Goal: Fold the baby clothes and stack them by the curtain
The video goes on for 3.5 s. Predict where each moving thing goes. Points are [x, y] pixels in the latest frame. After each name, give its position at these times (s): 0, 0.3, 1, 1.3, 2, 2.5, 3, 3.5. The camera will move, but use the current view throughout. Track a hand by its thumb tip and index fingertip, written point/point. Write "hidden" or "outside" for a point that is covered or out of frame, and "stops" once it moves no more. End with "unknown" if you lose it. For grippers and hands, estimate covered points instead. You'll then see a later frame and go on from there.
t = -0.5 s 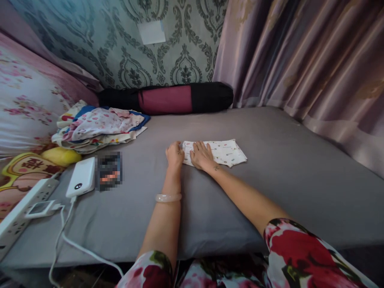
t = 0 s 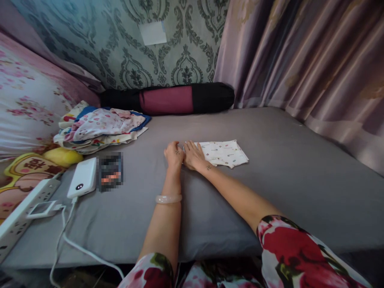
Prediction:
left hand: [177, 146]/[180, 142] [178, 146]/[180, 142] [200, 151]/[204, 147] [201, 151]/[204, 146] [208, 152]/[207, 146] unknown
right hand: [184, 152]/[185, 144] [184, 155]/[184, 145] [203, 152]/[202, 145] [205, 151]/[203, 144] [212, 149]/[213, 142] [217, 148]/[219, 142] [222, 147]/[225, 142] [221, 147]/[224, 143]

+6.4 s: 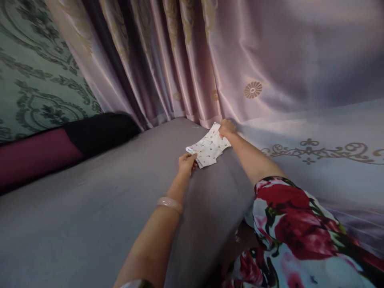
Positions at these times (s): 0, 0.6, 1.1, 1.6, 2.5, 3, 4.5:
white patterned baby garment: [209, 146] [206, 149] [167, 182] stops
right hand: [220, 130]/[221, 131] [220, 135]/[219, 133] [198, 144]/[200, 142] [192, 149]/[196, 145] [167, 155]/[166, 146] [105, 214]/[113, 197] [103, 216]/[108, 201]

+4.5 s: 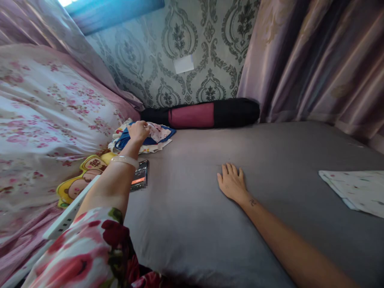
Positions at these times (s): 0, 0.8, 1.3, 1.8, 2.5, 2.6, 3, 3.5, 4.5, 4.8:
pink heart-print long-sleeve baby shirt: [154, 131] [195, 141] [217, 148] [220, 148] [249, 163] [253, 164] [248, 150] [227, 159] [226, 127] [230, 119]
left hand: [150, 127]/[148, 127] [201, 123]/[203, 120] [240, 139]/[241, 126] [215, 130]/[217, 123] [220, 143]/[219, 143] [222, 143]/[219, 141] [199, 113]/[199, 113] [193, 103]/[196, 107] unknown
right hand: [220, 174]/[223, 166] [221, 173]/[221, 165] [222, 168]/[219, 157] [242, 151]/[238, 148] [284, 142]/[273, 138] [289, 144]/[279, 135] [315, 118]/[302, 119] [291, 89]/[286, 92] [271, 85]/[268, 89] [271, 79]/[269, 83]

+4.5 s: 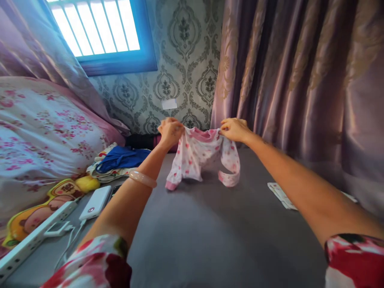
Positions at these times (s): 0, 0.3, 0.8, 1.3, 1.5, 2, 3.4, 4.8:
pink heart-print long-sleeve baby shirt: [200, 150] [202, 145] [201, 152] [203, 174] [203, 198] [203, 206] [201, 194] [199, 186]
right hand: [221, 125]/[221, 127] [221, 122]/[221, 124] [224, 121]/[224, 124] [231, 123]/[229, 126] [222, 146]/[221, 148] [219, 170]/[217, 169] [207, 162]/[208, 162] unknown

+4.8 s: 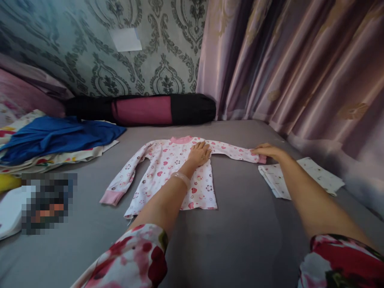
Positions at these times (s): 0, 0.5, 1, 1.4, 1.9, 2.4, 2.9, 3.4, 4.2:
left hand: [210, 150]/[210, 146] [215, 153]/[210, 145] [201, 160]/[201, 156] [152, 163]/[152, 158] [117, 187]/[113, 188] [89, 159]/[87, 162] [93, 148]/[93, 146] [120, 156]/[113, 151] [134, 211]/[137, 195]

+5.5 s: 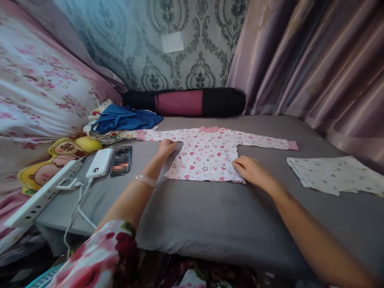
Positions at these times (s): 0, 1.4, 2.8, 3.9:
left hand: [179, 144]/[177, 147] [188, 143]/[186, 140] [214, 156]/[212, 150] [201, 153]/[196, 146]
right hand: [233, 165]/[231, 169] [229, 160]/[227, 157] [213, 147]/[213, 142] [193, 137]/[193, 133]

